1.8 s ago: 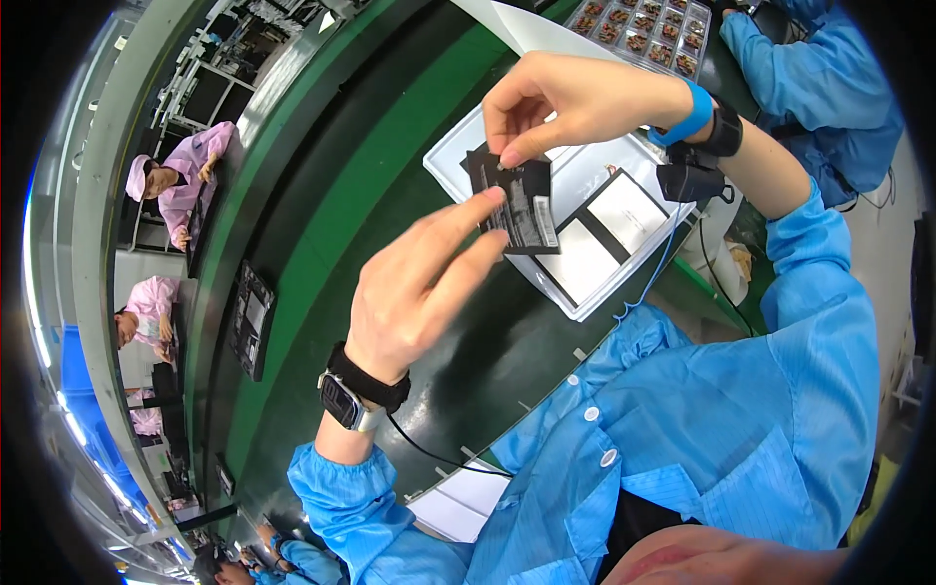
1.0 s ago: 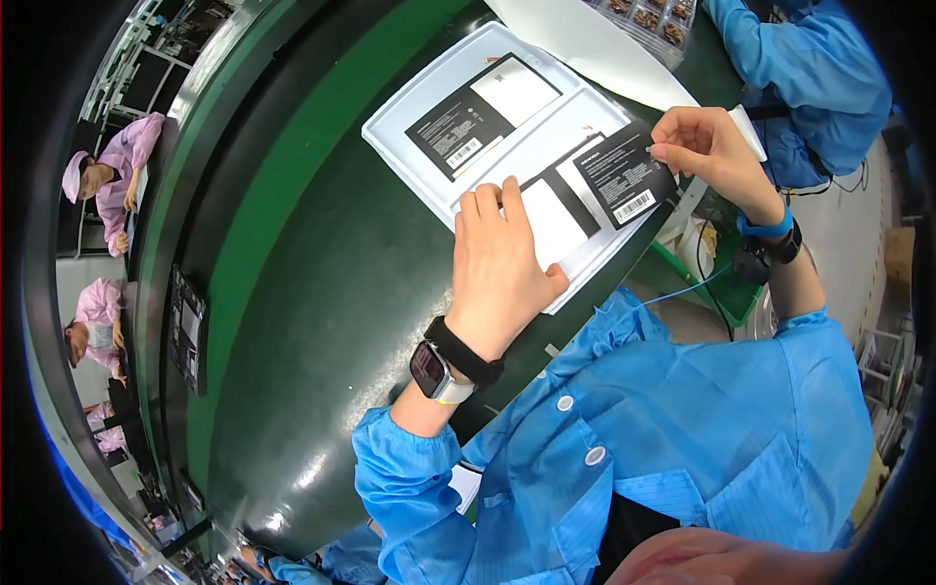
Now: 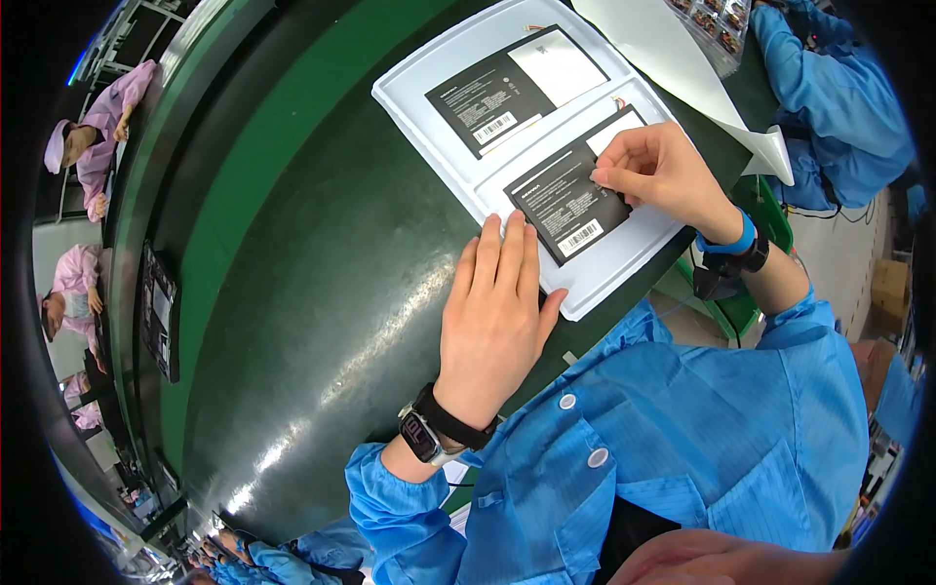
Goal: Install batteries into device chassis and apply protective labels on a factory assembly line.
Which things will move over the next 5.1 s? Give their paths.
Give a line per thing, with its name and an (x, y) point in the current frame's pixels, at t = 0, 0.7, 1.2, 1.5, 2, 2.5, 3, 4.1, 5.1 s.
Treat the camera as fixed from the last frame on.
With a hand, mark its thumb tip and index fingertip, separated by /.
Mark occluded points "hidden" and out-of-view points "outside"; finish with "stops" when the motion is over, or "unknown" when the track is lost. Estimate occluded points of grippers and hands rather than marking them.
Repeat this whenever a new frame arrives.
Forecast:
black barcode label: (567, 202) (567, 203) (565, 204) (563, 201) (549, 206) (544, 196) (544, 196) (543, 214) (584, 178)
black and white flat battery: (516, 91) (516, 91) (516, 91) (516, 91) (516, 91) (516, 91) (516, 91) (517, 92) (461, 128)
black and white flat battery: (588, 181) (588, 181) (588, 181) (588, 181) (588, 181) (588, 181) (588, 181) (577, 193) (587, 146)
left hand: (552, 291)/(529, 230) (551, 293)/(528, 233) (550, 292)/(533, 228) (550, 294)/(552, 245) (553, 299)/(561, 260) (556, 308)/(564, 258) (560, 306)/(565, 257) (541, 280)/(532, 253) (631, 267)/(586, 261)
right hand: (597, 176)/(603, 181) (594, 174)/(599, 179) (592, 175)/(596, 179) (591, 173)/(599, 175) (598, 200)/(585, 161) (560, 301)/(526, 198) (612, 291)/(595, 192) (663, 154)/(646, 101) (601, 46)/(560, 36)

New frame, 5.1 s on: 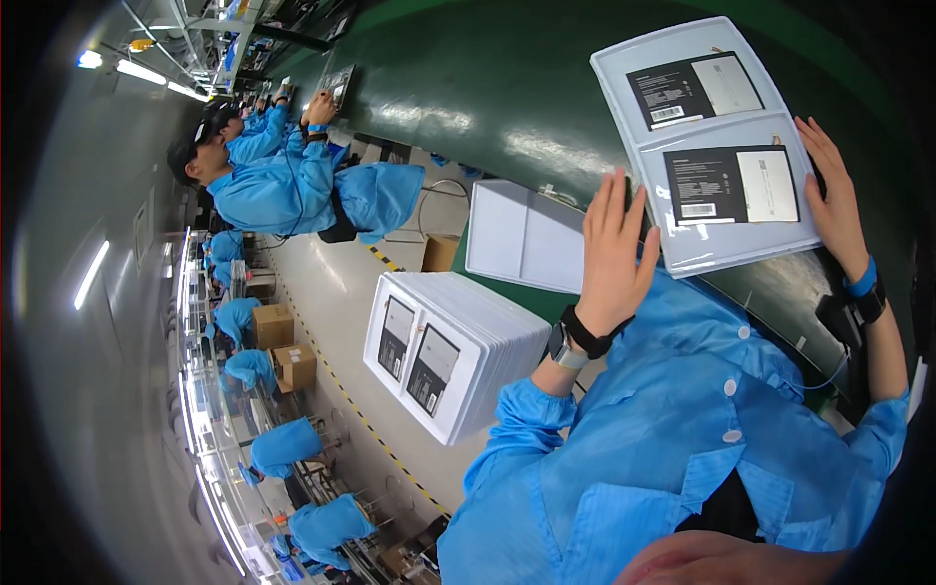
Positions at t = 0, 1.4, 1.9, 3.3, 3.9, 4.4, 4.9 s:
black barcode label: (705, 186) (686, 267) stops
white two-compartment plastic tray: (709, 143) (726, 165) stops
black and white flat battery: (731, 184) (725, 273) stops
empty white plastic tray: (526, 237) (411, 272) (346, 378) (386, 439) (360, 403) (430, 413) (487, 417)
stack of white battery trays: (453, 351) (453, 351) (453, 351) (468, 351) (482, 357) (482, 365) (484, 368)
left hand: (652, 234)/(639, 186) (402, 364)/(374, 352) (391, 407)/(397, 399) (458, 428)/(453, 420) (446, 434)/(441, 431) (444, 452)/(442, 452) (483, 437)/(477, 434)

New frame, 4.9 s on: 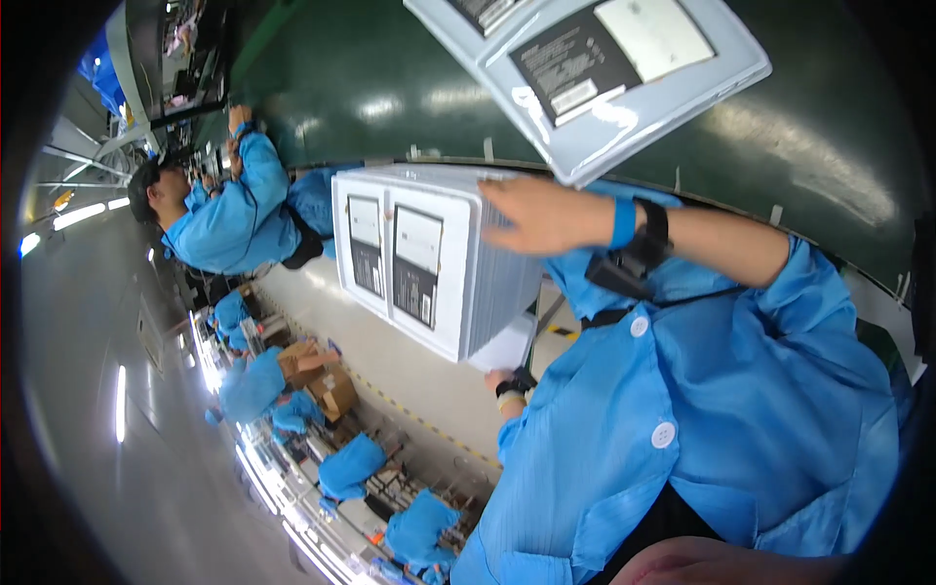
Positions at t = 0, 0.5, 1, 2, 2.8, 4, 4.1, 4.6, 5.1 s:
black barcode label: (573, 67) (573, 67) (629, 102) (720, 137) stops
white two-compartment plastic tray: (585, 51) (585, 51) (647, 21) (732, 67) stops
black and white flat battery: (487, 12) (487, 12) outside outside outside outside outside outside outside
black and white flat battery: (613, 53) (613, 53) (669, 82) (756, 141) stops
empty white plastic tray: (505, 345) (515, 385) hidden hidden hidden hidden hidden hidden hidden
stack of white battery trays: (431, 257) (331, 165) stops
left hand: (510, 369)/(504, 368) (265, 330)/(261, 316) (668, 86)/(652, 5) outside unknown
right hand: (488, 235)/(482, 192) (628, 211)/(600, 128) (780, 175)/(811, 108) unknown

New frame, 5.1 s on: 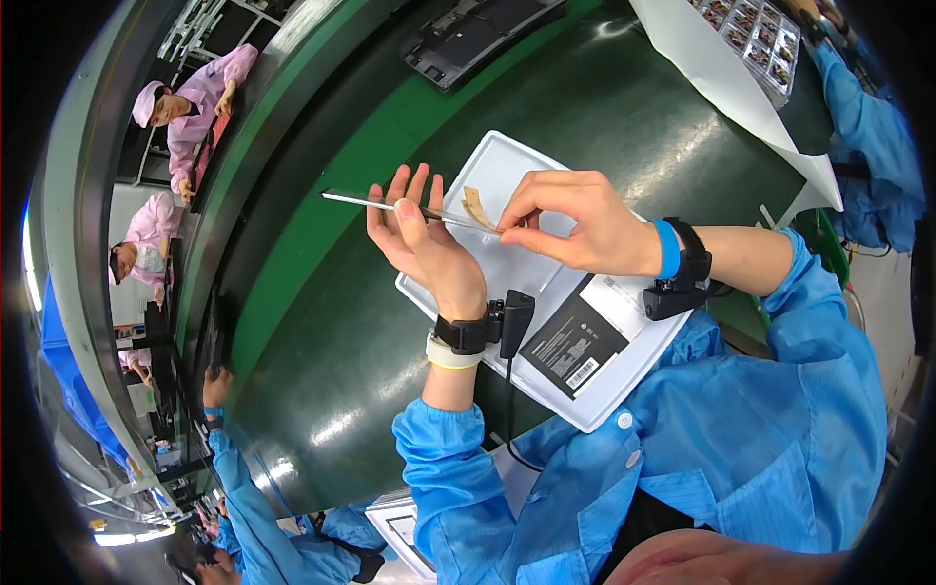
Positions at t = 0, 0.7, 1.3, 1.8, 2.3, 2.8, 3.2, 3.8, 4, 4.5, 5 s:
black and white flat battery: (417, 211) (343, 263) (379, 252) (444, 221) (461, 114) outside outside outside outside (438, 58) (440, 78)
tan adhesive backing strip: (477, 209) (736, 140) hidden hidden hidden hidden hidden hidden hidden hidden hidden
black device chassis: (480, 35) (480, 35) (480, 35) (480, 35) (480, 35) (480, 35) (463, 46) (449, 62) (455, 57) (438, 60) (434, 69)
left hand: (385, 205)/(381, 180) (268, 291)/(321, 190) (310, 270)/(354, 177) (465, 224)/(372, 154) (480, 157)/(419, 61) (430, 53)/(391, 51) (469, 59)/(455, 65) (462, 73)/(450, 73) (460, 66)/(455, 67) (441, 63)/(427, 61) (421, 143)/(369, 87)
right hand: (516, 243)/(510, 228) (777, 139)/(775, 119) (817, 247)/(814, 242) (791, 256)/(790, 245) (459, 25)/(454, 20) outside outside outside outside (454, 9)/outside (457, 22)/(457, 15)

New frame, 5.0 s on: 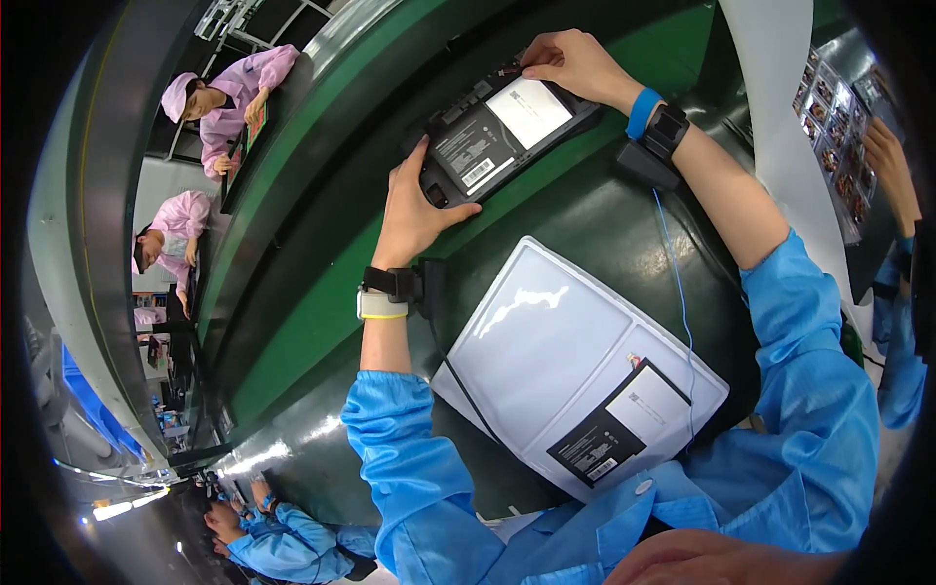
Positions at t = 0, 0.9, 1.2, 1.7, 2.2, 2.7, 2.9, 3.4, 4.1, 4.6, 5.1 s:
black barcode label: (597, 446) (597, 446) (597, 446) (597, 446) (597, 446) (597, 446) (597, 446) (597, 446) (597, 446) (584, 390) (567, 402)
white two-compartment plastic tray: (579, 373) (579, 373) (579, 373) (579, 373) (579, 373) (579, 373) (579, 373) (579, 373) (579, 373) (571, 310) (582, 300)
black and white flat battery: (500, 135) (480, 151) (478, 153) (471, 164) (455, 180) (457, 188) (452, 194) (459, 190) (470, 256) stops
black and white flat battery: (622, 424) (622, 424) (622, 424) (622, 424) (622, 424) (622, 424) (622, 424) (622, 424) (622, 424) (612, 378) (588, 370)
black device chassis: (497, 132) (480, 141) (478, 143) (466, 149) (458, 155) (455, 165) (448, 172) (451, 178) (473, 254) stops
left hand: (475, 212)/(422, 136) (462, 219)/(419, 152) (461, 222)/(420, 156) (487, 214)/(447, 150) (488, 195)/(450, 146) (479, 196)/(433, 154) (461, 206)/(414, 169) (427, 226)/(376, 197) (404, 281)/(411, 283) (612, 400)/(600, 352) (601, 376)/(562, 336)
right hand: (526, 72)/(525, 61) (552, 144)/(511, 76) (550, 145)/(510, 78) (543, 154)/(505, 94) (501, 182)/(474, 125) (492, 194)/(472, 130) (488, 186)/(477, 120) (517, 155)/(524, 100) (568, 209)/(594, 220) (631, 230)/(655, 235) (620, 205)/(632, 195)

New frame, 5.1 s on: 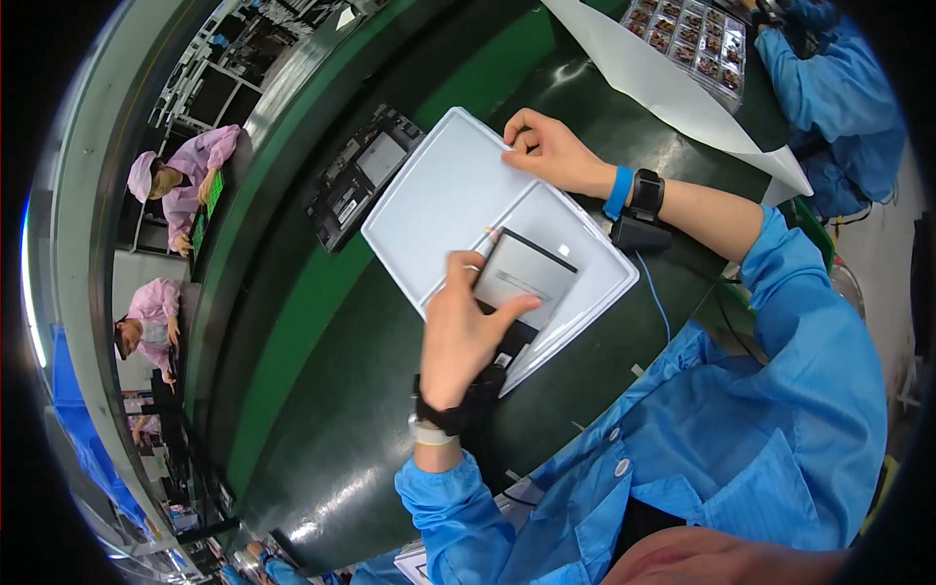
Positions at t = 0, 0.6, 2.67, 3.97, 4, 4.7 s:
black barcode label: (507, 336) (393, 339) hidden hidden hidden hidden
white two-compartment plastic tray: (494, 241) (421, 423) (387, 384) stops
black and white flat battery: (515, 297) (374, 292) (468, 241) (448, 233) (448, 235) (426, 259)
tan adhesive backing strip: hidden hidden (497, 201) (497, 222) (496, 223) (537, 178)
left hand: (530, 300)/(481, 270) (373, 252)/(355, 238) (460, 220)/(444, 195) (423, 224)/(395, 216) (425, 224)/(395, 217) (380, 259)/(400, 225)
right hand: (507, 159)/(515, 147) (412, 296)/(414, 294) (531, 195)/(532, 194) (534, 247)/(534, 242) (533, 251)/(532, 245) (559, 188)/(568, 182)

